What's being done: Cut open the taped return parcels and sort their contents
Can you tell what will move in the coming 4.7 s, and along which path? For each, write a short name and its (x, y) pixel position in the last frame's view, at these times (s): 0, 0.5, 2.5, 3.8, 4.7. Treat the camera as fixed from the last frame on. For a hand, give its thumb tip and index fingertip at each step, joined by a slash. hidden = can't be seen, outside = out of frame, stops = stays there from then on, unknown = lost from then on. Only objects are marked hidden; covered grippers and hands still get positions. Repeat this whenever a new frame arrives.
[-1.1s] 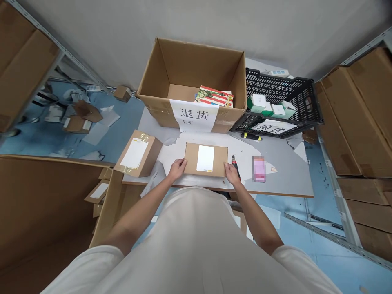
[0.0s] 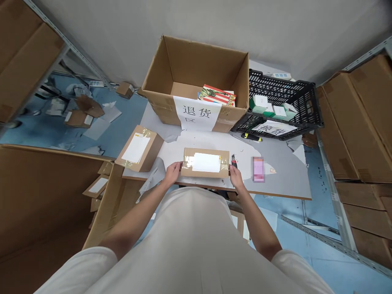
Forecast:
red and black utility knife: (234, 165) (234, 165) (227, 141) (241, 166) (241, 168)
left hand: (181, 164)/(184, 163) (184, 163)/(184, 163) (190, 172)/(192, 165) (189, 171)/(192, 165) (203, 171)/(201, 147)
right hand: (230, 166)/(225, 166) (223, 170)/(221, 173) (227, 154)/(228, 143) (259, 172)/(241, 166) (244, 176)/(241, 167)

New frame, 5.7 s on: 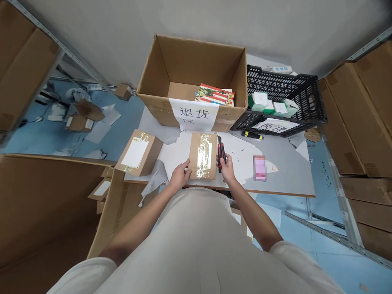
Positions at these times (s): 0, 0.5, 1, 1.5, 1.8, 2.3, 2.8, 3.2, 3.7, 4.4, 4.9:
red and black utility knife: (220, 154) (222, 179) (230, 148) (231, 163) (232, 161) (235, 164) (242, 171) (248, 178) (232, 161) (227, 170) (231, 158)
left hand: (189, 170)/(189, 160) (198, 141)/(197, 131) (183, 162)/(177, 165) (199, 171)/(194, 144) (199, 170)/(194, 144) (198, 170)/(194, 145) (197, 170)/(194, 145) (197, 172)/(191, 145) (182, 163)/(182, 161) (182, 176)/(184, 169) (188, 168)/(184, 160)
right hand: (220, 158)/(220, 154) (224, 179)/(222, 178) (232, 149)/(231, 147) (233, 167)/(233, 159) (234, 165)/(234, 158) (236, 169)/(234, 159) unknown

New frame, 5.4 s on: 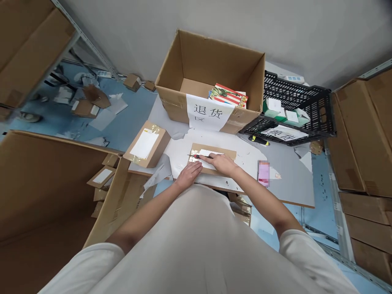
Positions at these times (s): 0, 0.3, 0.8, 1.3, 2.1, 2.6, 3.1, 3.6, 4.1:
red and black utility knife: (203, 157) (212, 159) (266, 171) (253, 172) (265, 183) (234, 157) (233, 177) (242, 149) (245, 165)
left hand: (199, 173)/(204, 168) (199, 173)/(203, 169) (205, 175)/(205, 164) (209, 174)/(209, 148) (213, 171)/(209, 146) (200, 166)/(200, 155) (207, 143)/(205, 129) (195, 162)/(184, 162) (207, 174)/(204, 148)
right hand: (214, 161)/(199, 156) (223, 165)/(210, 160) (263, 178)/(260, 168) (245, 178)/(244, 167) (256, 191)/(255, 182) (226, 161)/(226, 159) (228, 177)/(228, 178) (239, 151)/(236, 150) (238, 171)/(239, 162)

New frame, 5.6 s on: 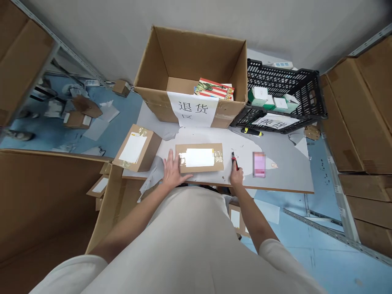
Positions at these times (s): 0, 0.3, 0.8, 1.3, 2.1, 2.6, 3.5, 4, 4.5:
red and black utility knife: (234, 165) (230, 162) (230, 162) (230, 162) (231, 163) (233, 161) (238, 157) (238, 162) (240, 162)
left hand: (192, 175)/(178, 152) (184, 172)/(181, 164) (184, 156)/(185, 157) (182, 167)/(184, 161) (184, 160)/(180, 155) (192, 169)/(195, 162) (194, 168)/(196, 162) (200, 169)/(197, 144) unknown
right hand: (232, 170)/(234, 160) (222, 170)/(226, 159) (223, 157)/(220, 156) (219, 172)/(220, 162) (229, 162)/(229, 161) unknown

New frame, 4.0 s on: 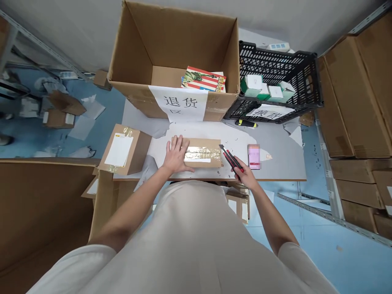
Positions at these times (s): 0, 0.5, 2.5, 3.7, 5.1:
small brown cardboard parcel: (197, 153) hidden (190, 148) (186, 153) (187, 153)
red and black utility knife: (232, 161) (234, 160) (211, 142) (220, 157) (233, 157)
right hand: (235, 167)/(235, 157) (236, 168)/(236, 158) (211, 145)/(207, 144) (221, 161)/(223, 153) (232, 163)/(235, 157)

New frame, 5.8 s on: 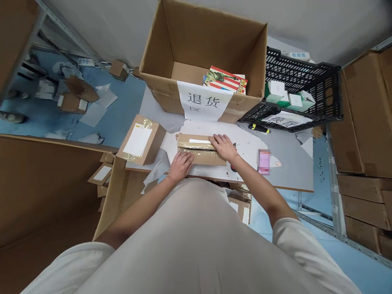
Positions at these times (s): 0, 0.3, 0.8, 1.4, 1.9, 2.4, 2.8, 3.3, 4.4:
small brown cardboard parcel: (202, 150) (201, 145) (197, 149) (198, 151) (198, 152) (197, 150) (196, 151) (195, 149) (197, 125)
green product box: hidden (201, 146) (201, 146) (201, 146) (201, 146) (198, 144) (205, 147) (202, 144) (222, 154)
left hand: (192, 164)/(195, 157) (193, 166)/(193, 153) (179, 157)/(184, 142) (179, 150)/(184, 144) (187, 163)/(179, 148) (186, 167)/(183, 149) (185, 168)/(185, 161) (185, 168)/(187, 160) (207, 161)/(209, 152)
right hand: (214, 148)/(210, 140) (219, 132)/(223, 122) (210, 168)/(210, 153) (210, 169)/(207, 164) (218, 159)/(222, 153) (198, 151)/(193, 147) (190, 152)/(186, 144) (201, 152)/(201, 143) (239, 167)/(246, 157)

